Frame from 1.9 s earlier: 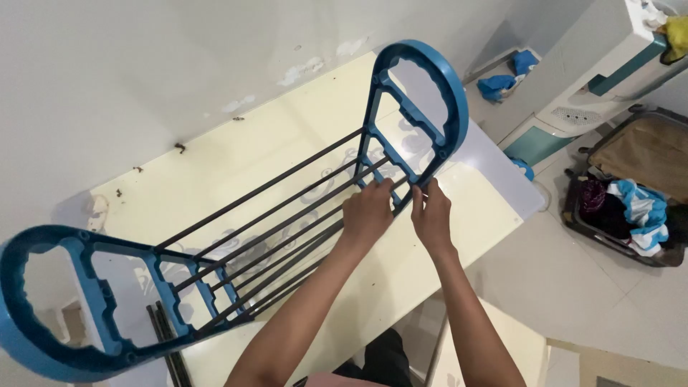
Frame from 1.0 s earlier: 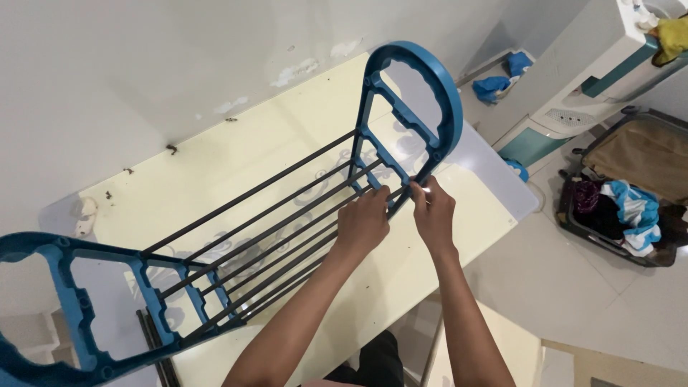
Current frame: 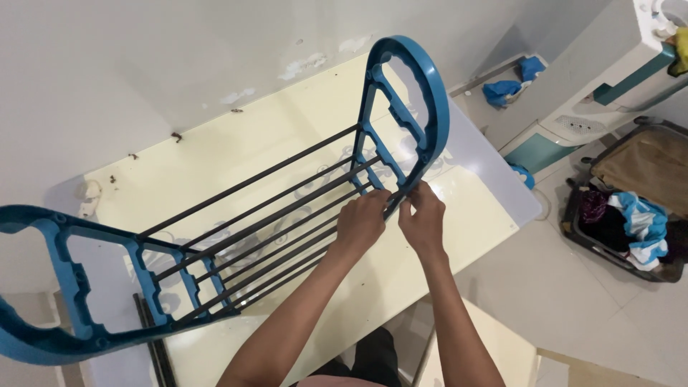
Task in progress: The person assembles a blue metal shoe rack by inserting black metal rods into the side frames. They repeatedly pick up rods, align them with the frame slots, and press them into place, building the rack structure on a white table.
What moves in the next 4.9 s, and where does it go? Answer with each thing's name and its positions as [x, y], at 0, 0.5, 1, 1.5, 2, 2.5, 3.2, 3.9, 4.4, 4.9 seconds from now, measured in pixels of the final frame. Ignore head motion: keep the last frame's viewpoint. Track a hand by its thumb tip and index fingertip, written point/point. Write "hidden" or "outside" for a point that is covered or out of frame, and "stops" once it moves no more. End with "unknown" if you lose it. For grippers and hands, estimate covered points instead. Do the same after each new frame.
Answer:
black metal rod: [147, 344] [147, 344] [147, 344] [147, 344] [147, 344] [147, 344] [147, 344] [147, 344] outside outside
left hand: [381, 206]/[388, 197] [385, 211]/[381, 197] [339, 265]/[333, 248] [272, 336]/[249, 326] outside outside outside outside outside outside
right hand: [408, 198]/[408, 183] [407, 209]/[416, 193] [354, 258]/[350, 239] [295, 315]/[278, 301] outside outside outside outside outside outside

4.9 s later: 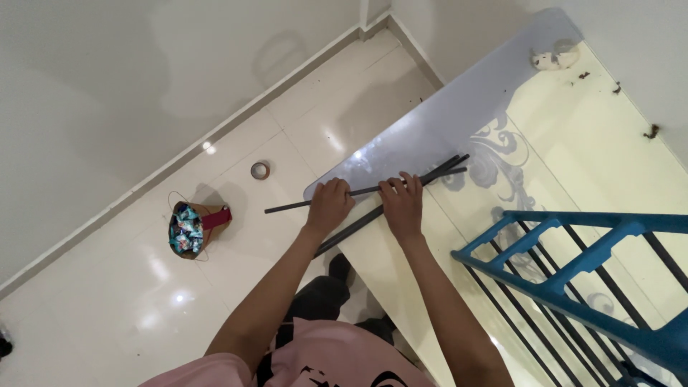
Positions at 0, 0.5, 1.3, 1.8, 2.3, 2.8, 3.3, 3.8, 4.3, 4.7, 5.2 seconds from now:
blue shoe rack: [607, 296] [607, 296] [607, 296] [607, 296] [607, 296] [607, 296] [607, 296] [606, 275] [608, 282] [612, 290] [620, 297]
black metal rod: [367, 190] [355, 204] [441, 251] [560, 297] outside outside outside outside outside outside outside
left hand: [350, 197]/[346, 193] [344, 207]/[343, 201] [420, 266]/[423, 257] [521, 323]/[527, 317] [650, 377]/[667, 371] outside outside outside outside outside outside
right hand: [381, 192]/[382, 185] [378, 223]/[383, 215] [464, 297]/[472, 290] [591, 362]/[607, 359] outside outside outside outside outside outside outside

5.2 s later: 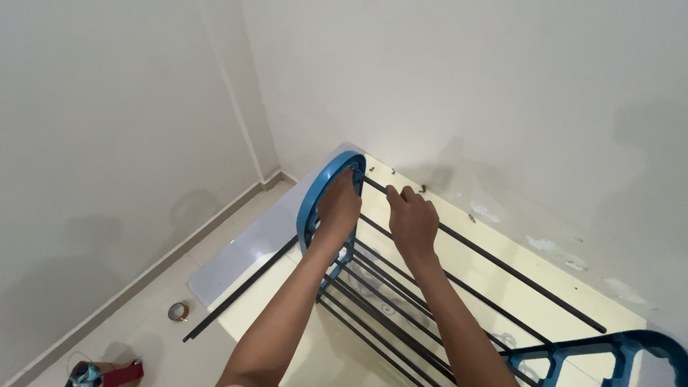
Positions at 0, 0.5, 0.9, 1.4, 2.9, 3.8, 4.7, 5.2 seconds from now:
blue shoe rack: [419, 301] [428, 297] [439, 311] [444, 315] [494, 306] [496, 290] [472, 290] [461, 294]
black metal rod: [478, 249] [481, 248] [489, 253] [500, 266] [518, 248] [529, 242] [511, 240] [511, 242]
left hand: [348, 194]/[349, 169] [348, 194]/[350, 173] [357, 203]/[364, 179] [387, 204]/[388, 190] [639, 328]/[651, 324] [641, 315]/[658, 322] [628, 313]/[640, 319] [643, 317]/[653, 323]
right hand: [393, 199]/[390, 189] [393, 197]/[389, 189] [400, 204]/[397, 196] [421, 222]/[426, 203] outside outside outside outside

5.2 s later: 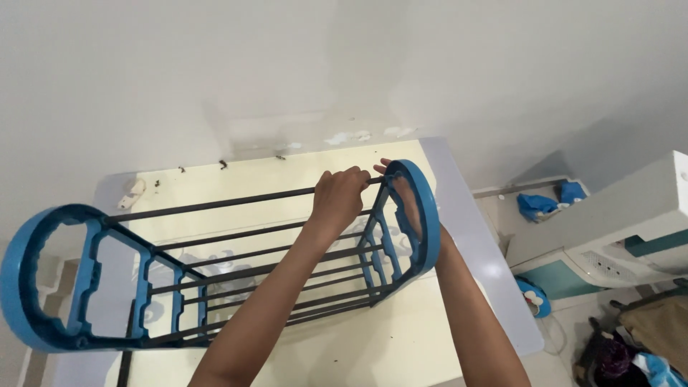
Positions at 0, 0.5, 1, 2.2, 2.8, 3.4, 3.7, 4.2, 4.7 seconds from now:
blue shoe rack: [263, 263] [264, 264] [258, 264] [303, 245] stops
black metal rod: [247, 200] [250, 200] [255, 187] stops
black metal rod: [126, 360] [126, 360] [126, 360] [126, 360] [126, 360] outside outside outside outside
left hand: [358, 186]/[366, 185] [361, 187]/[365, 188] [371, 217]/[366, 193] [277, 377]/[265, 352] outside outside outside outside outside
right hand: [398, 174]/[382, 161] [390, 176]/[379, 156] [414, 210]/[404, 192] [297, 370]/[300, 338] outside outside outside outside outside

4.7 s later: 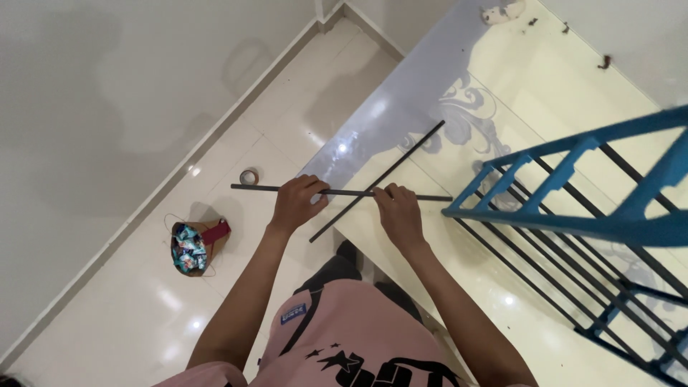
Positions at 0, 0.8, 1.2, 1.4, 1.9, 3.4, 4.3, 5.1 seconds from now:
blue shoe rack: [602, 220] [602, 220] [602, 220] [602, 220] [602, 220] outside outside outside
black metal rod: [344, 192] [409, 222] [499, 245] [563, 249] outside outside outside outside
left hand: [325, 194]/[325, 188] [404, 227]/[400, 214] [457, 241]/[451, 224] [508, 241]/[504, 225] [634, 262]/[638, 247] outside [647, 97]/[651, 86] outside
right hand: [378, 199]/[376, 192] [425, 237]/[429, 229] [519, 269]/[530, 256] [577, 269]/[587, 260] [655, 269]/[659, 255] outside outside outside

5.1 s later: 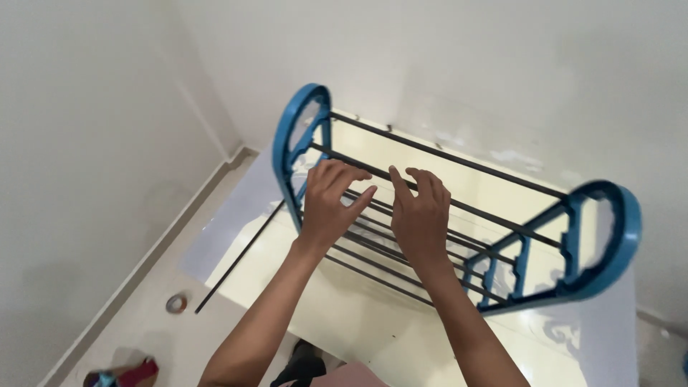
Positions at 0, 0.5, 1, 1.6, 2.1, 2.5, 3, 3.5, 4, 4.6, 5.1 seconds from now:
blue shoe rack: [419, 220] [419, 220] [419, 220] [416, 208] [422, 204] stops
black metal rod: [432, 193] [449, 192] [434, 192] [423, 195] [432, 196] [431, 195] [432, 193] [429, 193] [431, 189] [434, 189] [437, 190]
left hand: [374, 188]/[367, 178] [483, 213]/[482, 202] [532, 239]/[537, 232] [540, 244]/[546, 243] [555, 246]/[554, 243] [555, 248]/[557, 243] [557, 246]/[557, 244] [556, 249]/[562, 249] [564, 248]/[574, 248] [569, 246]/[568, 239] [583, 253]/[565, 256]
right hand: [398, 192]/[392, 169] [489, 222]/[495, 198] [586, 268]/[597, 253] [589, 256]/[620, 259] [614, 251]/[629, 256] [616, 252]/[627, 258] [613, 254]/[626, 259] [608, 250]/[622, 259] [613, 243]/[627, 252] [623, 242]/[597, 241] [605, 237]/[594, 253]

